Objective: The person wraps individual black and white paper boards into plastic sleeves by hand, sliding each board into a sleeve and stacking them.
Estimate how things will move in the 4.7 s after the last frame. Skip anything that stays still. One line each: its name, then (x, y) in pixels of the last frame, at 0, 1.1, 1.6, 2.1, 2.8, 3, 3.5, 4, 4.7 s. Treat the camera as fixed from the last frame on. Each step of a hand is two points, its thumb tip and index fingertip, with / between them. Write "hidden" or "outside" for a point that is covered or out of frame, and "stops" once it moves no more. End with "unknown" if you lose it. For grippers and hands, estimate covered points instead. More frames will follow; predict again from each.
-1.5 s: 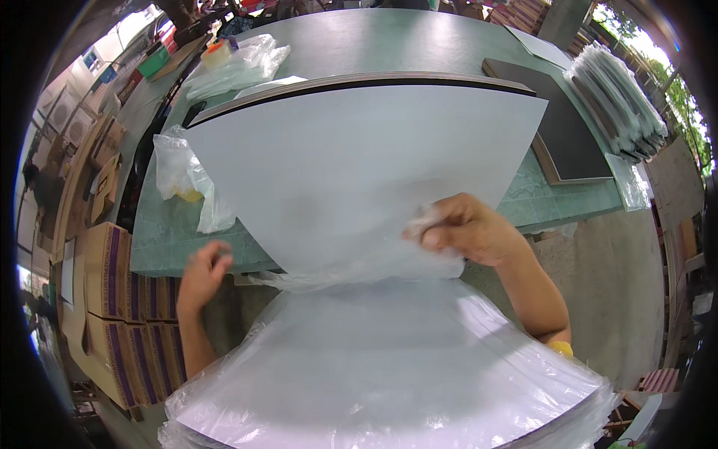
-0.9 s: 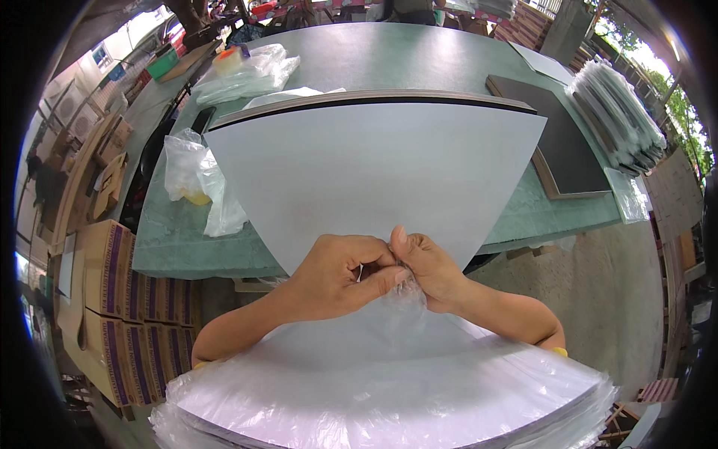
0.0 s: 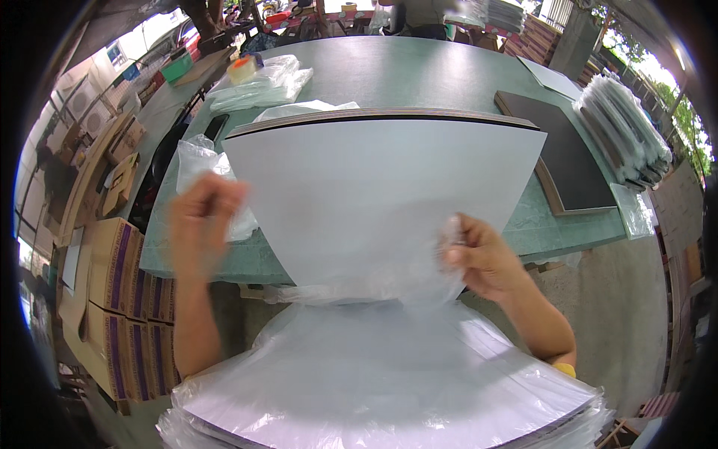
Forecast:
black and white paper board: (381, 202) (381, 202) (381, 202) (381, 202) (381, 202) (358, 224) (360, 267) (390, 271) (381, 377)
clear plastic sleeve: (393, 281) (377, 277) (416, 321) (387, 193) (363, 203) (309, 177) (356, 245) (389, 263) (378, 372)
left hand: (245, 195)/(237, 210) (347, 274)/(359, 280) (309, 407)/(304, 385) (257, 262)/(267, 245) (217, 236)/(221, 234) (171, 178)/(171, 142) (188, 256)/(195, 223) (291, 312)/(296, 312) (326, 354)/(341, 347)
right hand: (452, 247)/(446, 243) (427, 322)/(401, 323) (467, 279)/(462, 268) (535, 247)/(539, 240) (596, 168)/(598, 133) (545, 179)/(519, 135) (591, 235)/(591, 206) (467, 296)/(464, 286) (465, 355)/(438, 344)

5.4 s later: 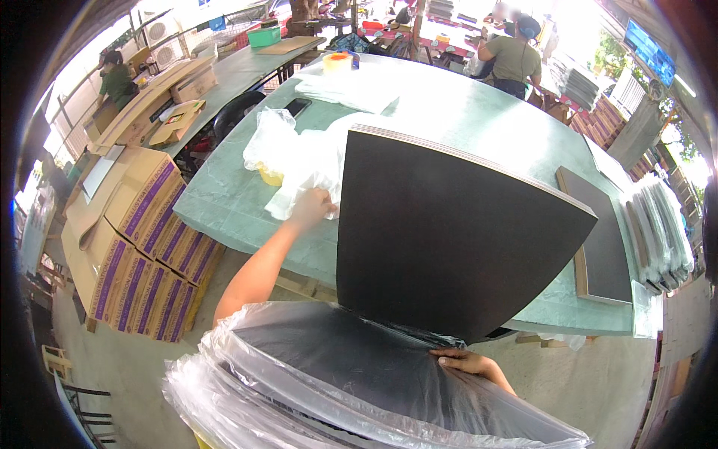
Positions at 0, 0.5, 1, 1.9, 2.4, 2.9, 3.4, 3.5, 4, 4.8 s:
black and white paper board: (376, 376) (378, 376) (379, 372) (398, 407) stops
clear plastic sleeve: (376, 376) (379, 375) (379, 373) (398, 407) stops
bunch of clear plastic sleeves: hidden hidden (346, 65) (393, 298) (394, 282) (379, 292) (358, 283) (354, 280) (376, 268) (404, 264)
left hand: (333, 206)/(324, 204) (338, 135)/(332, 136) (268, 16)/(269, 1) (289, 221)/(303, 195) (402, 252)/(412, 238) (397, 273)/(409, 249) (425, 323)/(430, 285) (418, 305)/(425, 273) (429, 312)/(429, 286) (444, 317)/(446, 292)
right hand: (439, 361)/(431, 354) (439, 360)/(434, 354) (440, 358)/(433, 353) (509, 313)/(508, 294) (456, 328)/(448, 322) (424, 327)/(409, 334) (414, 297)/(416, 311) (451, 273)/(443, 302) (450, 299)/(443, 304) (442, 303)/(433, 311)

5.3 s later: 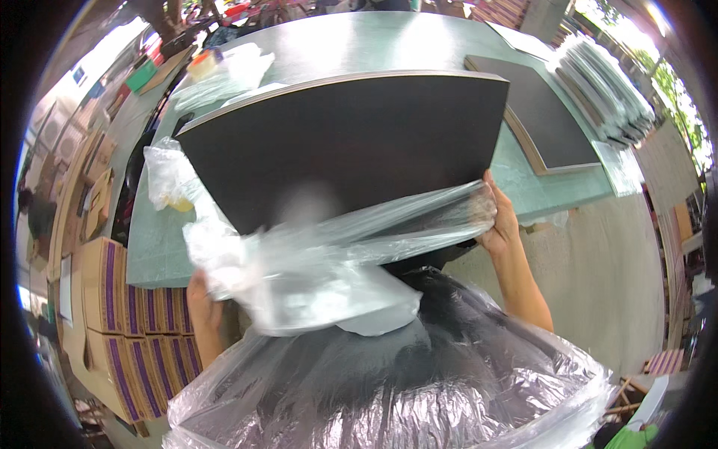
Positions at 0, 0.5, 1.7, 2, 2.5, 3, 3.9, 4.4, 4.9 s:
black and white paper board: (359, 163) (359, 163) (359, 163) (359, 163) (359, 163) (359, 163) (356, 206) (372, 248) (402, 264)
clear plastic sleeve: (387, 230) (374, 244) (385, 239) (371, 238) (325, 296) (330, 242) (324, 206) (365, 270) (397, 268)
bunch of clear plastic sleeves: (303, 292) (237, 274) (222, 261) (239, 287) (203, 284) (229, 293) (227, 294) (224, 327) (227, 316)
left hand: (205, 273)/(206, 262) (195, 236)/(193, 225) (283, 301)/(281, 293) (246, 275)/(246, 268) (207, 245)/(208, 239) (224, 270)/(222, 266) (184, 219)/(173, 173) (242, 305)/(253, 272) (311, 296)/(305, 284)
right hand: (492, 170)/(490, 188) (464, 162)/(455, 177) (487, 252)/(492, 224) (487, 237)/(479, 211) (510, 355)/(507, 347) (503, 237)/(495, 229) (562, 174)/(561, 138) (519, 240)/(511, 221) (459, 263)/(458, 262)

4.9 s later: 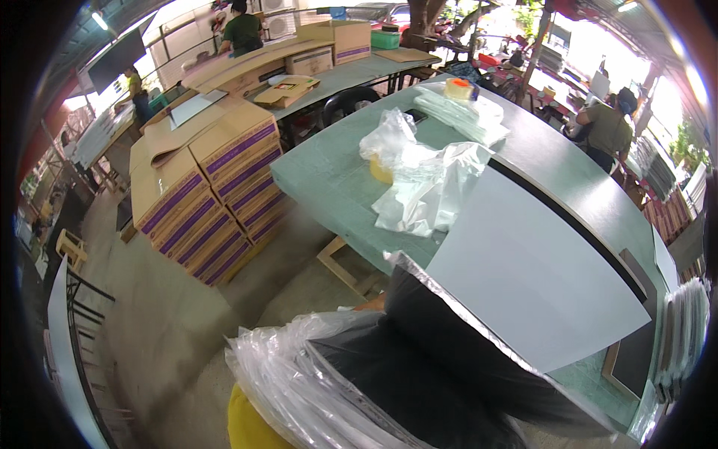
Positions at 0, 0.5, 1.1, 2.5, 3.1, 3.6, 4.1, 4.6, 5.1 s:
black and white paper board: (471, 359) (439, 405) (461, 412) stops
clear plastic sleeve: (471, 359) (446, 401) (461, 412) stops
clear plastic sleeve: hidden hidden hidden hidden (531, 345) (514, 343) (511, 327) (556, 330) (499, 334)
bunch of clear plastic sleeves: (382, 289) (399, 286) (490, 320) (481, 303) (440, 302) (463, 305) (402, 295) (430, 281) (339, 262)
left hand: (398, 324)/(400, 312) (409, 390)/(420, 397) (530, 322)/(545, 292) (497, 346)/(515, 316) (415, 260)/(423, 262) (437, 335)/(452, 332) (451, 376)/(455, 372) (447, 236)/(432, 231) (523, 323)/(520, 313)
right hand: (503, 392)/(502, 391) outside/(481, 437) (492, 331)/(487, 317) (502, 323)/(501, 346) (581, 336)/(570, 333) (540, 328)/(539, 319) (532, 316)/(527, 316) (602, 340)/(608, 322) (558, 313)/(546, 303)

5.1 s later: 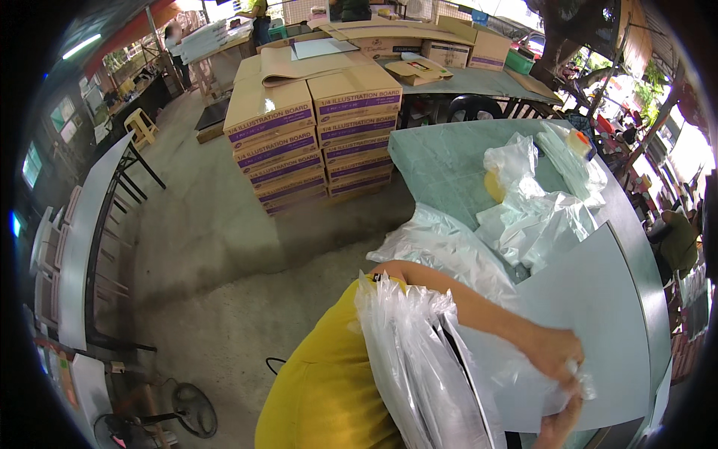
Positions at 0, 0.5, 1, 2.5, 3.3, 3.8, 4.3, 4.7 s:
clear plastic sleeve: (533, 382) (532, 383) (556, 373) (582, 365) (558, 390) (527, 415) (558, 430) (536, 365)
bunch of clear plastic sleeves: (443, 253) (469, 290) (504, 328) (546, 254) (550, 283) (524, 282) (531, 292) (524, 201)
left hand: (564, 379)/(565, 370) (562, 389)/(563, 378) (558, 345)/(550, 339) (562, 223)/(562, 211) (557, 372)/(565, 375) (492, 390)/(499, 382) (486, 367)/(495, 376) (510, 271)/(517, 271)
right hand: (582, 388)/(575, 376) (575, 390)/(569, 378) (596, 390)/(588, 392) (595, 406)/(589, 404) (547, 429)/(536, 425) (520, 446)/(527, 444) (592, 442)/(593, 439) outside

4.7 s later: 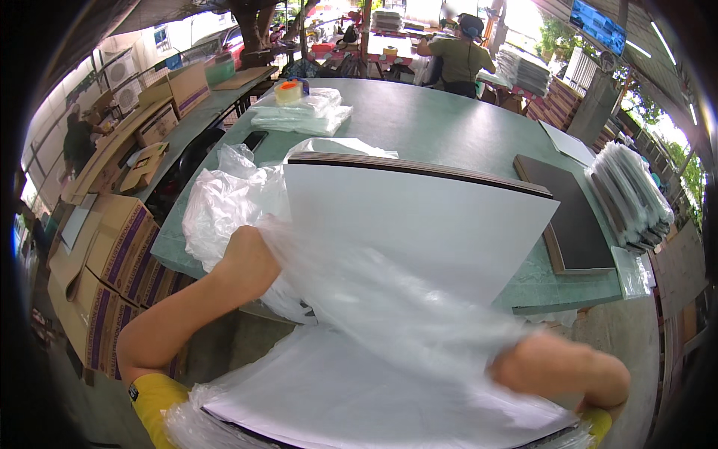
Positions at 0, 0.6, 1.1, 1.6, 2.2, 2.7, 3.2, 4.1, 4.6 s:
black and white paper board: (413, 241) (413, 241) (413, 241) (405, 258) (397, 275) (389, 379) (386, 385) (390, 397) (381, 404)
clear plastic sleeve: (381, 309) (408, 281) (465, 306) (408, 226) (408, 253) (389, 379) (386, 385) (390, 392) (381, 404)
bunch of clear plastic sleeves: (230, 219) (236, 252) (240, 269) (262, 291) (255, 295) (301, 313) (303, 315) (239, 299) (348, 291)
left hand: (278, 275)/(287, 265) (268, 267)/(268, 263) (268, 293)/(268, 286) (274, 198)/(286, 177) (256, 245)/(271, 226) (307, 319)/(315, 316) (314, 322)/(320, 319) (344, 356)/(349, 349) (357, 238)/(362, 229)
right hand: (513, 372)/(506, 366) (506, 306)/(499, 289) (601, 223)/(602, 217) (577, 245)/(570, 221) (546, 279)/(541, 267) (468, 331)/(463, 335) (469, 337)/(464, 339) (425, 367)/(417, 360) (397, 317)/(394, 316)

